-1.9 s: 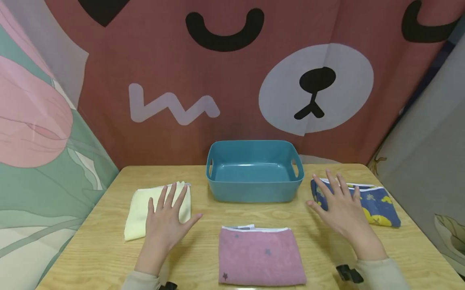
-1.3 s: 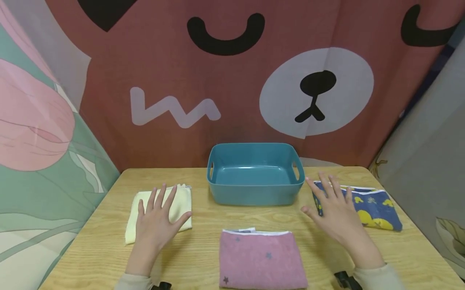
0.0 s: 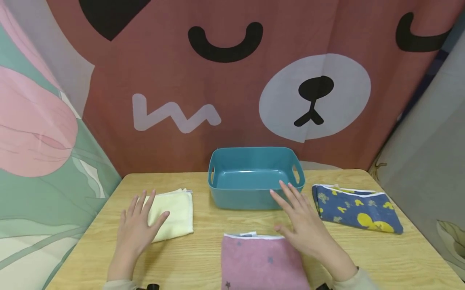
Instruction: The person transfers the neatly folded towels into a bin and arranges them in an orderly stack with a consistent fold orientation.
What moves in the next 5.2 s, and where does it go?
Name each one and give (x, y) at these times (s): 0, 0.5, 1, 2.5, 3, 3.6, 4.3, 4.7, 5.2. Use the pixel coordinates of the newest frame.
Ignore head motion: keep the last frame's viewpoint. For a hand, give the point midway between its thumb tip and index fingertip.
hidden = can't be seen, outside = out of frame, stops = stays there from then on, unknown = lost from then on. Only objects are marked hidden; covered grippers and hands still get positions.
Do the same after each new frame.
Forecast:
left hand: (162, 201) (158, 202) (153, 203) (138, 203) (136, 207) (138, 210) (137, 213) (136, 214) (137, 220)
right hand: (274, 208) (257, 215) (242, 210) (189, 199) (181, 198) (180, 195) (183, 200) (186, 204) (186, 215)

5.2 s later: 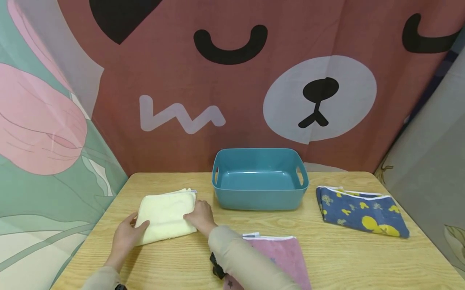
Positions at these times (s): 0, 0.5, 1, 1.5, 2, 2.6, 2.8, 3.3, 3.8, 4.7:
folded pale yellow towel: (166, 216) (166, 216) (166, 217) (166, 218) (164, 221) (166, 225) (167, 226) (166, 232) (174, 233) (202, 235)
left hand: (142, 218) (144, 220) (143, 221) (144, 220) (143, 220) (143, 220) (143, 223) (141, 226) (145, 229) (171, 233)
right hand: (190, 214) (189, 217) (189, 217) (190, 215) (187, 217) (191, 219) (191, 222) (191, 228) (202, 231) (228, 226)

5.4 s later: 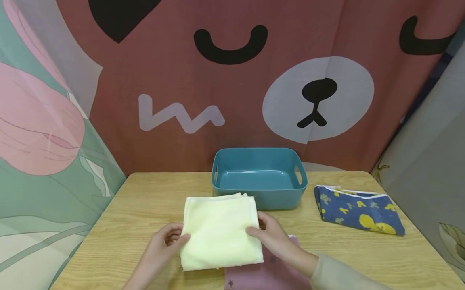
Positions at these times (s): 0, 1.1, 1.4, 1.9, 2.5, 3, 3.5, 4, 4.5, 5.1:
folded pale yellow towel: (221, 231) (249, 230) (254, 226) (257, 223) (260, 216) (260, 203) (259, 191) (259, 180) (256, 171) (255, 164)
left hand: (190, 233) (220, 230) (222, 228) (224, 225) (227, 216) (228, 206) (226, 194) (228, 181) (227, 171) (228, 164)
right hand: (248, 223) (275, 220) (280, 219) (283, 215) (287, 205) (287, 193) (286, 181) (285, 171) (282, 164) (280, 155)

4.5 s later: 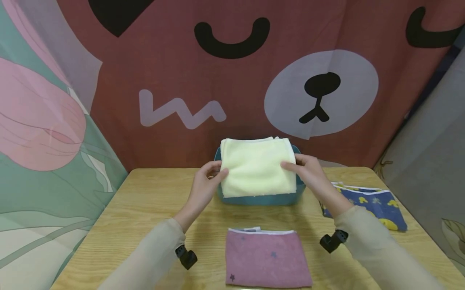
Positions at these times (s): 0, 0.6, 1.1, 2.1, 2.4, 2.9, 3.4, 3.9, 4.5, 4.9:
folded pale yellow towel: (258, 167) (257, 160) (256, 155) (258, 164) (259, 166) (259, 167) (258, 168) (256, 176) stops
left hand: (229, 167) (229, 160) (229, 153) (234, 163) (235, 166) (235, 168) (235, 170) (233, 170) (232, 170) (231, 174)
right hand: (284, 160) (281, 151) (281, 148) (282, 162) (283, 165) (283, 167) (282, 169) (282, 167) (281, 166) (283, 170)

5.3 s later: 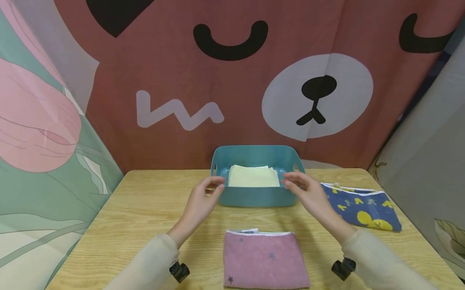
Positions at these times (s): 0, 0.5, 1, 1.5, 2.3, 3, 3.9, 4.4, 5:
left hand: (227, 183) (223, 197) (220, 213) (217, 225) (218, 241) (220, 254) (232, 259) (234, 259) (236, 256)
right hand: (286, 179) (294, 193) (301, 209) (303, 220) (306, 235) (307, 248) (299, 255) stops

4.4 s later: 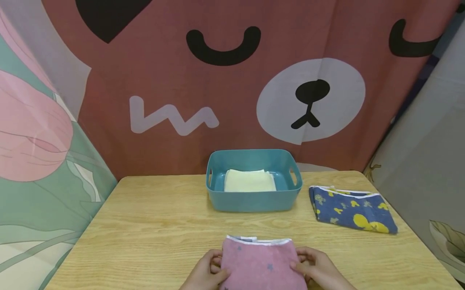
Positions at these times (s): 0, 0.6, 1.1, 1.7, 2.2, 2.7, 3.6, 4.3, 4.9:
folded pink towel with stars: (262, 268) (263, 268) (263, 263) (261, 251) (260, 240) (259, 229) (253, 208) (250, 191) (253, 183)
left hand: (230, 266) (232, 263) (229, 259) (228, 245) (225, 235) (225, 224) (217, 206) (215, 190) (218, 182)
right hand: (292, 259) (294, 258) (294, 250) (293, 237) (292, 225) (292, 215) (287, 195) (285, 178) (287, 170)

